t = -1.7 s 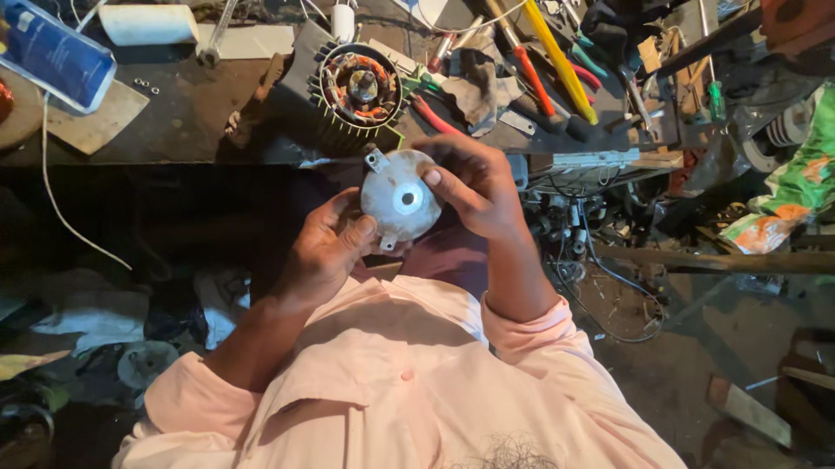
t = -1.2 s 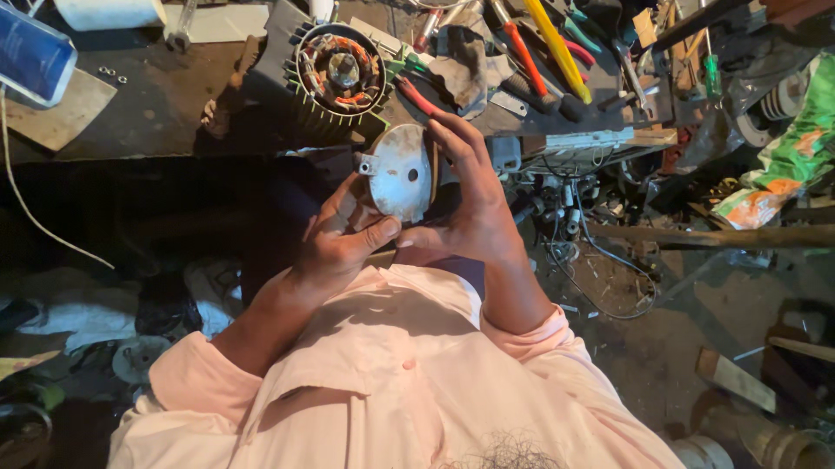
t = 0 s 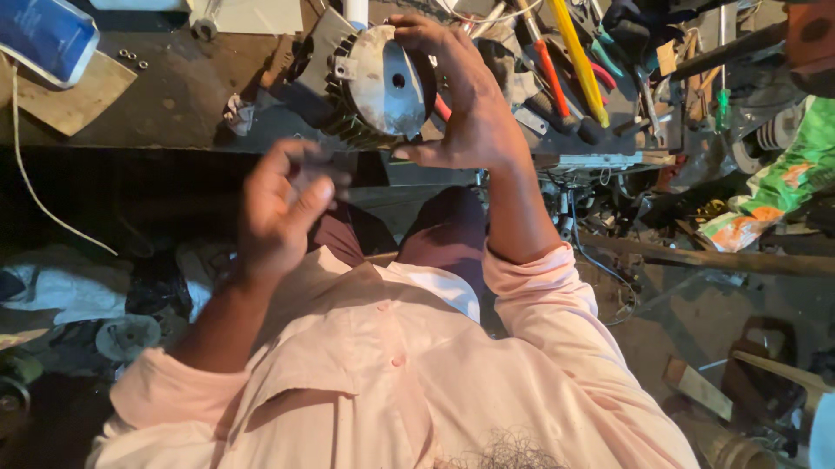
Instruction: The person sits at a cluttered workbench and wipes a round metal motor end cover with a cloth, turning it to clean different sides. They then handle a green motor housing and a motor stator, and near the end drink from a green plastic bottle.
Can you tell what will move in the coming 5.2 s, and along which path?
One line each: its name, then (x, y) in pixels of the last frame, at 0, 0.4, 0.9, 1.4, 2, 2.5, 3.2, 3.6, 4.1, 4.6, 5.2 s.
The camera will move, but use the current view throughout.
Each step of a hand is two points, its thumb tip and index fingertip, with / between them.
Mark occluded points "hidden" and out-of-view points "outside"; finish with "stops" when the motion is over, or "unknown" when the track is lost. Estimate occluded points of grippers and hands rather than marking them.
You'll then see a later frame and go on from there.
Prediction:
round metal motor end cover: (390, 81) (388, 89) (384, 88) (387, 70) (387, 80) (389, 81) (391, 86) (389, 87) (389, 103) (388, 100) (379, 116)
left hand: (328, 183)/(326, 154) (338, 81)/(342, 69) (326, 74)/(333, 71) (338, 95)/(330, 78) (348, 113)/(337, 103) (343, 129)/(338, 113) (348, 130)/(341, 117) (332, 45)/(333, 33) (363, 67)/(372, 36) (372, 83)/(374, 17) (384, 171)/(419, 57)
right hand: (395, 148)/(407, 38) (395, 162)/(407, 39) (406, 164)/(451, 57) (412, 123)/(440, 44) (394, 143)/(428, 46) (386, 148)/(412, 43) (382, 152)/(408, 50) (386, 153)/(408, 52) (380, 167)/(405, 76) (388, 165)/(425, 82) (410, 157)/(421, 134)

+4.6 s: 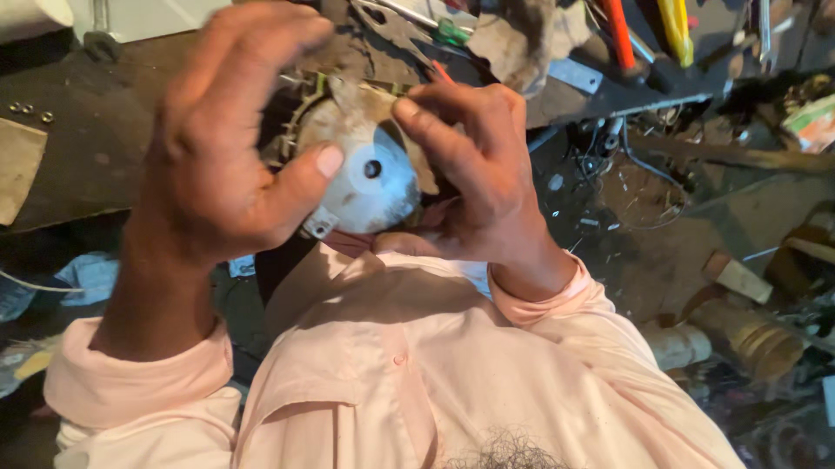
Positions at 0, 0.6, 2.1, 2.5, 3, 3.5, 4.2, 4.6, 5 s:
round metal motor end cover: (361, 165) (358, 155) (349, 152) (342, 145) (356, 157) (358, 163) (331, 177) (328, 180) (319, 184)
left hand: (333, 152)/(314, 42) (375, 232)/(398, 85) (356, 217)/(387, 89) (357, 213)/(383, 82) (363, 217)/(385, 83) (365, 233)/(376, 82) (346, 241)/(329, 93) (359, 231)/(300, 106) (345, 236)/(299, 111)
right hand: (377, 242)/(413, 118) (411, 178)/(420, 152) (425, 179)/(429, 150) (398, 165)/(399, 146) (407, 166)/(421, 131) (450, 115)/(467, 92) (490, 103)/(509, 75) (481, 124)/(493, 101) (467, 134)/(477, 115)

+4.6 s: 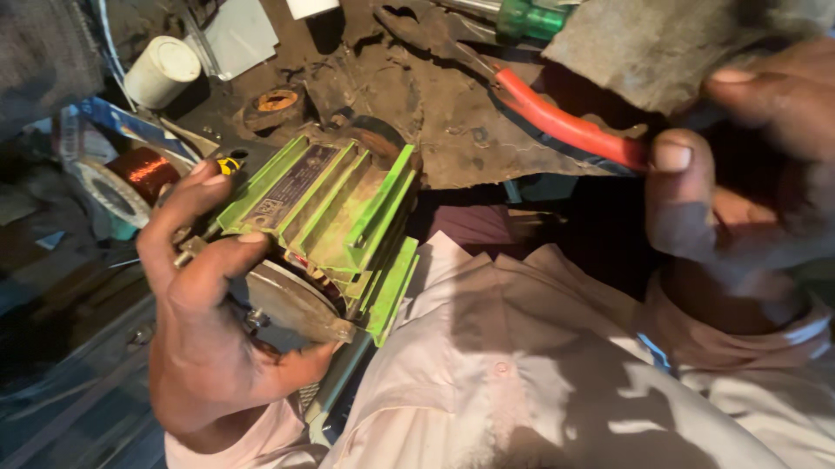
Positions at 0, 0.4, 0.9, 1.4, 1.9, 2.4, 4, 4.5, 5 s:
round metal motor end cover: (284, 307) (279, 307) (280, 305) (304, 283) (308, 239) (338, 212) (284, 216) (310, 181) (282, 221)
left hand: (342, 343)/(245, 234) (337, 338)/(244, 239) (334, 337)/(243, 231) (354, 325)/(249, 206) (356, 295)/(262, 185) (364, 244)/(229, 149) unknown
right hand: (681, 140)/(729, 90) (653, 148)/(692, 109) (656, 136)/(702, 93) (702, 64)/(754, 21) outside outside (381, 238)/(173, 196) (350, 231)/(185, 200) (350, 233)/(180, 208)

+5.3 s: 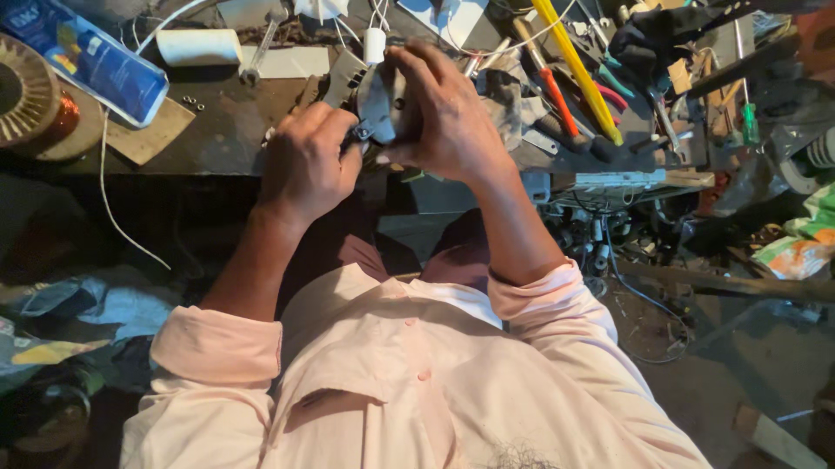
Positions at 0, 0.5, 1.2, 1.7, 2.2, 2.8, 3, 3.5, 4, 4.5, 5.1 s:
round metal motor end cover: (384, 104) (380, 100) (386, 107) (378, 110) (370, 113) (380, 103) (378, 100) (377, 99) (369, 96) (369, 110) (364, 100)
red-handled pliers: (458, 141) (458, 141) (458, 141) (458, 141) (458, 141) (458, 141) (458, 141) (458, 141) (458, 141) (458, 141) (445, 127)
left hand: (356, 146)/(347, 129) (370, 127)/(347, 127) (336, 134)/(322, 140) unknown
right hand: (385, 160)/(390, 48) (386, 155)/(393, 54) (384, 159)/(399, 65) unknown

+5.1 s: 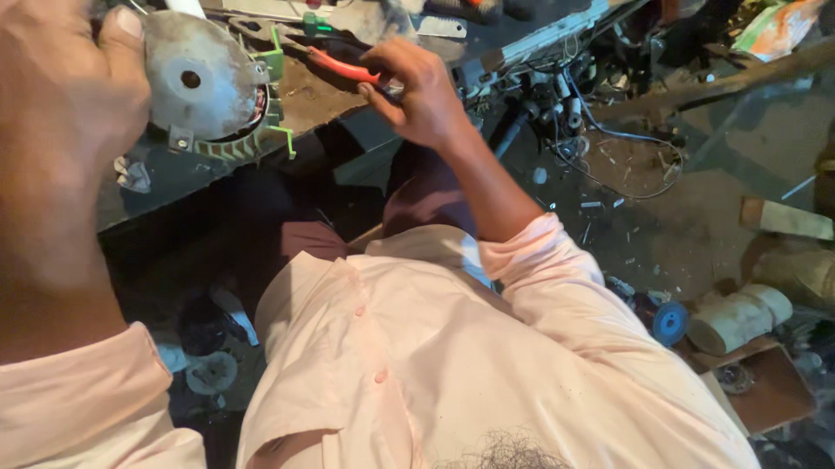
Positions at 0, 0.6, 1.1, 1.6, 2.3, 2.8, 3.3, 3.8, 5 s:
round metal motor end cover: (196, 79) (188, 70) (193, 69) (196, 68) (230, 87) (231, 83) (237, 64) hidden hidden
red-handled pliers: (326, 61) (305, 50) (302, 51) (345, 46) (338, 152) (337, 166) (321, 211) (275, 231) (258, 220)
left hand: (126, 32)/(117, 12) (225, 161)/outside (182, 148)/outside (224, 132)/outside (207, 140)/(205, 9) (207, 133)/(209, 14) (240, 129)/(208, 35) (245, 115)/(220, 64) unknown
right hand: (356, 92)/(357, 55) (305, 72)/(304, 20) (288, 59)/(295, 16) (363, 88)/(339, 52) (354, 205)/(339, 175) (362, 235)/(346, 195) (381, 234)/(340, 220) (320, 246)/(281, 232) (319, 264)/(278, 240)

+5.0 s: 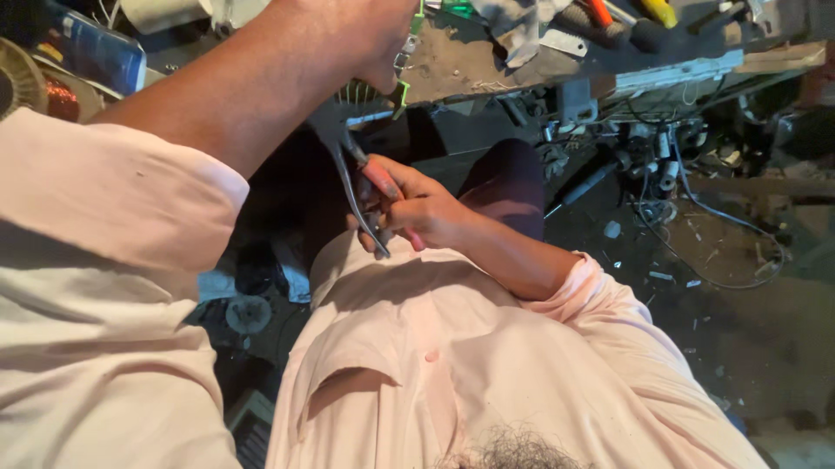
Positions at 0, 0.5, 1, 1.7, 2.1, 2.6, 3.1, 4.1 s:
round metal motor end cover: hidden hidden outside (202, 40) (206, 56) (181, 50) stops
red-handled pliers: (357, 167) (354, 183) (499, 133) (481, 51) (489, 55) (489, 55) (489, 55) hidden
green-handled screwdriver: (454, 8) (454, 8) (454, 8) (454, 8) (453, 4) outside outside outside
right hand: (394, 227)/(366, 193) (390, 231)/(368, 205) (522, 196)/(513, 175) (481, 69)/(498, 54) (467, 4)/outside outside outside outside

